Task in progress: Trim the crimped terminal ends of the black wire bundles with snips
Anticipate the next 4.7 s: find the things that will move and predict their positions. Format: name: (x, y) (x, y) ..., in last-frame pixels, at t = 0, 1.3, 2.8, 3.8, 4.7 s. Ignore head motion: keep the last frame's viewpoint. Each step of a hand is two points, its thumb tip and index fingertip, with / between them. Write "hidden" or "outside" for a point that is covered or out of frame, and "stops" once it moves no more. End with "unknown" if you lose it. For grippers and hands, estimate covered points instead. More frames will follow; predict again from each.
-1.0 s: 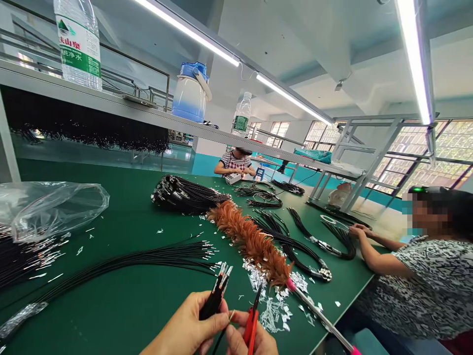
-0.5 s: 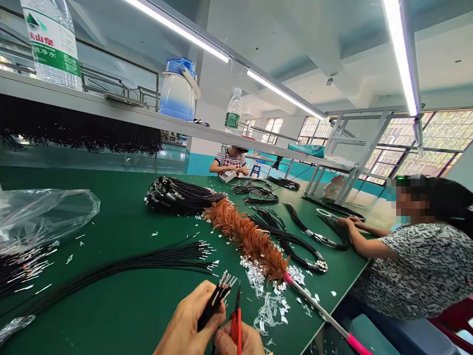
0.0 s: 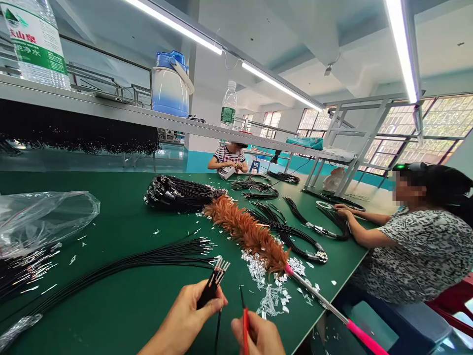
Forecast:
red-handled snips: (245, 324) (251, 334) (256, 297) hidden (251, 303)
left hand: (226, 295)/(225, 304) (229, 309)/(226, 312) (227, 301)/(222, 303) stops
right hand: (233, 320)/(240, 339) (252, 342)/(262, 337) (237, 290)/(232, 296) unknown

